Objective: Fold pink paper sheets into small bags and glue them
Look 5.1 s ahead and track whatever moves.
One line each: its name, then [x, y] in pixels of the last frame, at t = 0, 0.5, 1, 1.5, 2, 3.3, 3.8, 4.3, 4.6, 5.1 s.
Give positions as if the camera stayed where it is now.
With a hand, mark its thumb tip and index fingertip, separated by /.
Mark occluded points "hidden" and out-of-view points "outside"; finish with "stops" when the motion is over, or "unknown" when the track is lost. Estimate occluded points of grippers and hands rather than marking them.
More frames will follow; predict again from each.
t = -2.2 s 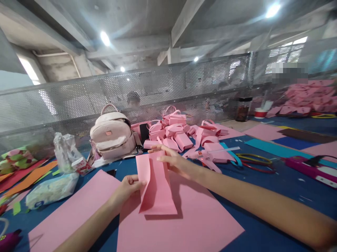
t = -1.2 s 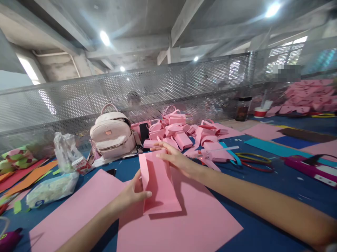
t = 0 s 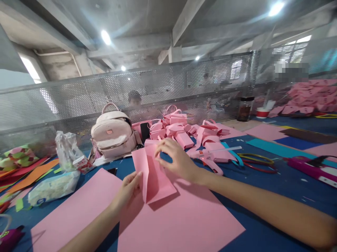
folded pink paper bag piece: [153, 175] [148, 164] [152, 163] [156, 163] [160, 163] [159, 178] [155, 173] [150, 165] [148, 162] [150, 161]
left hand: [145, 172]/[146, 180] [142, 171]/[144, 177] [149, 176]/[153, 171] [150, 185]/[152, 190] [147, 189]/[156, 180] [154, 182]/[155, 179] [153, 179]/[155, 173] [152, 181]/[149, 162] [149, 178]/[146, 161] [147, 178]/[143, 160]
right hand: [155, 161]/[155, 159] [149, 196]/[155, 192] [151, 178]/[160, 185] [153, 177]/[162, 182] [157, 173]/[160, 183] [157, 170]/[156, 170] [155, 180]/[152, 182] [152, 182]/[156, 179] [154, 189]/[156, 190] [156, 184]/[162, 189]

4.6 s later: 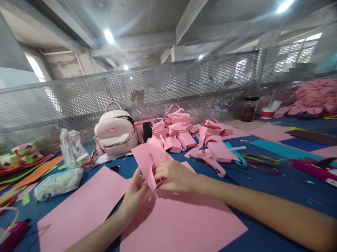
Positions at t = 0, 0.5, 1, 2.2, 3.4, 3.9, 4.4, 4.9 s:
left hand: [152, 176]/[149, 160] [150, 176]/[146, 159] [151, 175]/[135, 154] [146, 177]/[151, 177] [143, 175]/[151, 170] [139, 173]/[143, 160] [139, 173]/[142, 158] [138, 173]/[137, 157]
right hand: [156, 187]/[159, 188] [159, 183]/[165, 188] [153, 185]/[154, 186] [153, 173]/[152, 171] [153, 176]/[152, 183] unknown

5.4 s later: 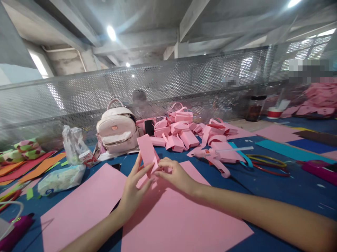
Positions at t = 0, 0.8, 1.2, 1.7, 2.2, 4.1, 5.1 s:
left hand: [151, 176]/[154, 164] [148, 175]/[154, 174] [148, 177]/[155, 176] [150, 175]/[156, 174] [147, 175]/[156, 172] [153, 179]/[142, 155] [156, 178]/[141, 157]
right hand: [154, 172]/[159, 177] [152, 172]/[154, 175] [154, 173]/[154, 174] [153, 170]/[156, 173] [158, 161]/[158, 166] [156, 168]/[153, 167] [154, 178]/[151, 175]

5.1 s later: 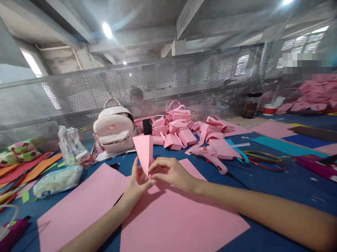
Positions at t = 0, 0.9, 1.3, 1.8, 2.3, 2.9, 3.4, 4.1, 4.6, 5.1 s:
folded pink paper bag piece: [145, 155] [145, 154] [147, 154] [145, 155] [141, 158] [147, 166] [144, 152] [141, 163] [141, 166] [141, 161]
left hand: [154, 177]/[139, 156] [152, 176]/[135, 153] [151, 172]/[134, 152] [146, 173]/[151, 172] [145, 174]/[149, 171] [144, 173]/[148, 178] [153, 179]/[132, 151] [139, 165]/[118, 144] [129, 157]/[125, 165] [126, 155]/[125, 163]
right hand: [152, 177]/[149, 174] [151, 177]/[153, 170] [151, 175]/[150, 175] [149, 177]/[156, 180] [152, 171]/[154, 163] [156, 174]/[149, 166] [155, 171]/[154, 163] [157, 186]/[149, 179] [160, 182]/[154, 183] [159, 171]/[157, 176]

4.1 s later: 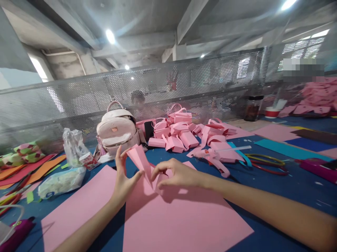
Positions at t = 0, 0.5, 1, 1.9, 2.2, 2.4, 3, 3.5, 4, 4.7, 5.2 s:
folded pink paper bag piece: [144, 165] [144, 167] [144, 163] [157, 157] [156, 158] [157, 159] [159, 159] [151, 157] [145, 161] stops
left hand: [142, 166]/[122, 146] [132, 159]/[128, 167] [129, 157]/[128, 165] [145, 169]/[150, 162] [146, 170]/[152, 166] [147, 170]/[154, 167] [146, 172]/[152, 169] [149, 176]/[145, 159] [150, 178]/[152, 176] [150, 177]/[150, 178] [151, 180]/[152, 171]
right hand: [159, 188]/[152, 181] [162, 184]/[156, 184] [161, 173]/[160, 178] [152, 181]/[146, 171] [152, 179]/[146, 170] [153, 176]/[146, 169] [152, 177]/[148, 169] [155, 178]/[152, 170] [154, 179]/[154, 167] [154, 177]/[154, 175] [153, 172]/[155, 175]

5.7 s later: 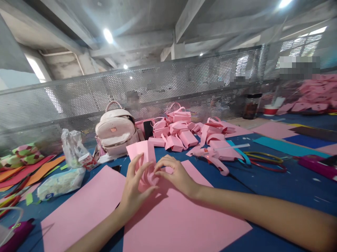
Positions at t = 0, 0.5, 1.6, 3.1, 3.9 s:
right hand: [152, 171]/[155, 175] [150, 174]/[153, 178] [150, 177]/[153, 179] [152, 170]/[155, 173] [154, 163]/[158, 168]

